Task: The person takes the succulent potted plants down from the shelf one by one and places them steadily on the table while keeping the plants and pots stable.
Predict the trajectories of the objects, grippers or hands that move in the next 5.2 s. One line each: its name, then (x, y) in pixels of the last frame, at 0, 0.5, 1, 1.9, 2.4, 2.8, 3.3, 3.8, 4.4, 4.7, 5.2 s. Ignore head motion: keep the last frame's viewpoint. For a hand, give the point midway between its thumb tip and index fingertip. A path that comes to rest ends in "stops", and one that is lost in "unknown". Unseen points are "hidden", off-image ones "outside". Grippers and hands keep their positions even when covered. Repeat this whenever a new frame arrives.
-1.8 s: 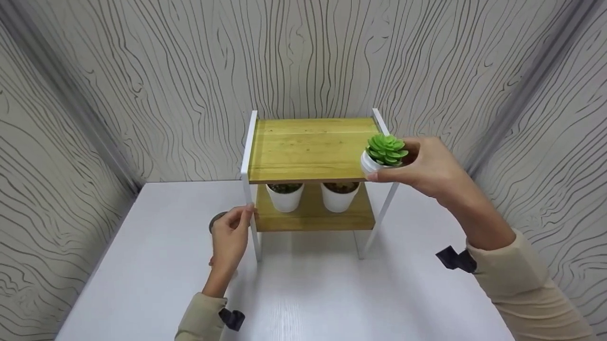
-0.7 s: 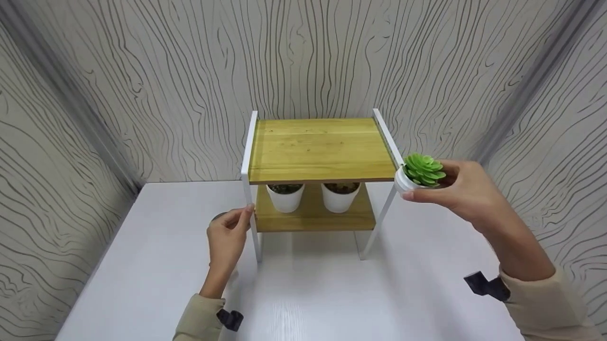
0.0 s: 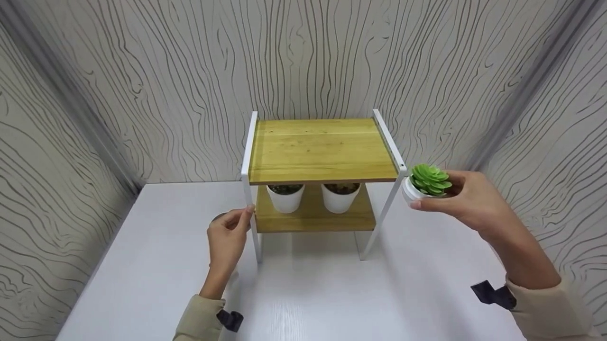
small green succulent in round white pot: (426, 186) (428, 192) (424, 199) (421, 201) (419, 202) (415, 202) (411, 206) (405, 213) (404, 217) stops
right hand: (424, 202) (426, 208) (423, 215) (421, 215) (420, 213) (418, 213) (413, 216) (409, 223) (409, 227) stops

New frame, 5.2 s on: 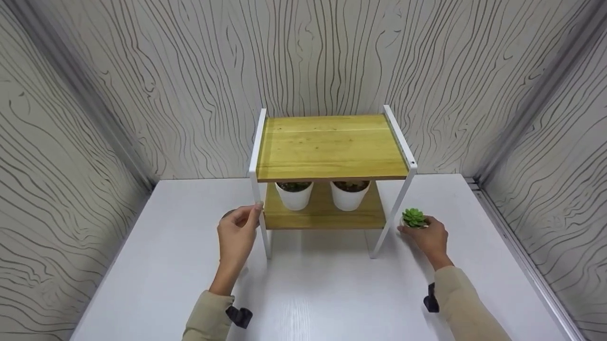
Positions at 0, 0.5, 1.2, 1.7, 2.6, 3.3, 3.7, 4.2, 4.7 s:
right hand: (419, 230) (418, 231) (418, 232) (419, 233) (431, 225) (437, 219) (431, 215) (423, 212) (415, 207)

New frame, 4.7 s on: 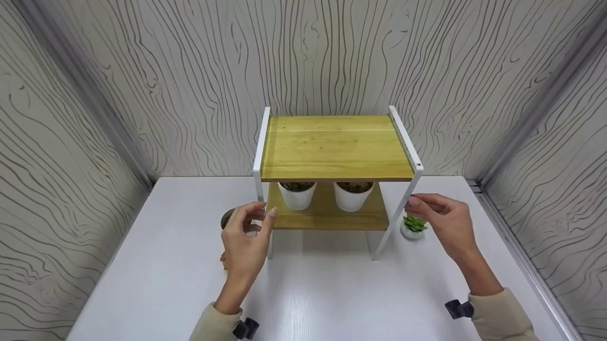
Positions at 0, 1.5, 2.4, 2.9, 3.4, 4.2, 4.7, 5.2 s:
left hand: (278, 217) (307, 201) (308, 192) (318, 184) (317, 179) (314, 186) stops

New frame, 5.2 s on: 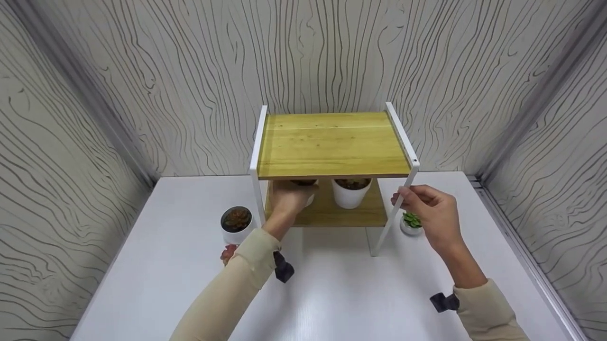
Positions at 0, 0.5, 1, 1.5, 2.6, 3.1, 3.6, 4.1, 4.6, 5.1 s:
green succulent in tapered white pot: (302, 190) (305, 192) (307, 193) (310, 196) (314, 213) (310, 221) (301, 228) (283, 238) (263, 242) (247, 239)
left hand: (311, 185) (317, 190) (319, 193) (319, 197) (324, 221) (318, 229) (310, 237) (292, 246) (273, 250) (256, 248)

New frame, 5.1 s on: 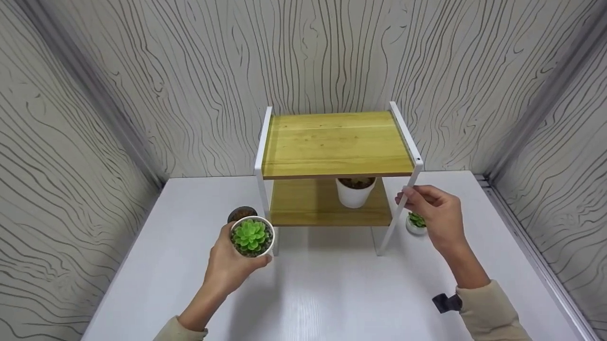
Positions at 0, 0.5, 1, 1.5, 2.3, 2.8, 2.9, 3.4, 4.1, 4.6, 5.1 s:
green succulent in tapered white pot: (252, 238) (238, 233) (227, 225) (217, 219) (211, 218) (208, 221) (209, 222) (208, 226) (211, 231) (210, 235) (211, 237)
left hand: (261, 246) (248, 242) (235, 233) (224, 228) (217, 227) (215, 230) (215, 231) (214, 236) (217, 241) stops

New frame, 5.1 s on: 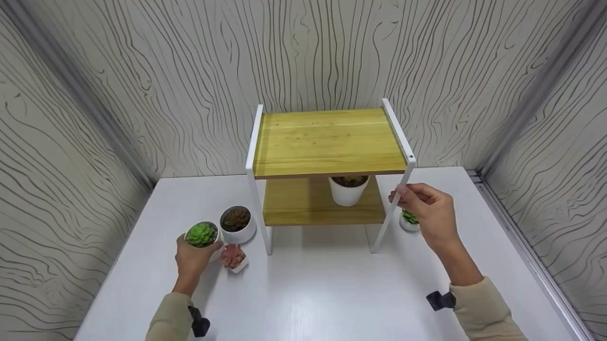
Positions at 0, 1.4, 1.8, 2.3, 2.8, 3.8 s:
left hand: (209, 246) (206, 249) (202, 243) (204, 233) (221, 222) (261, 209)

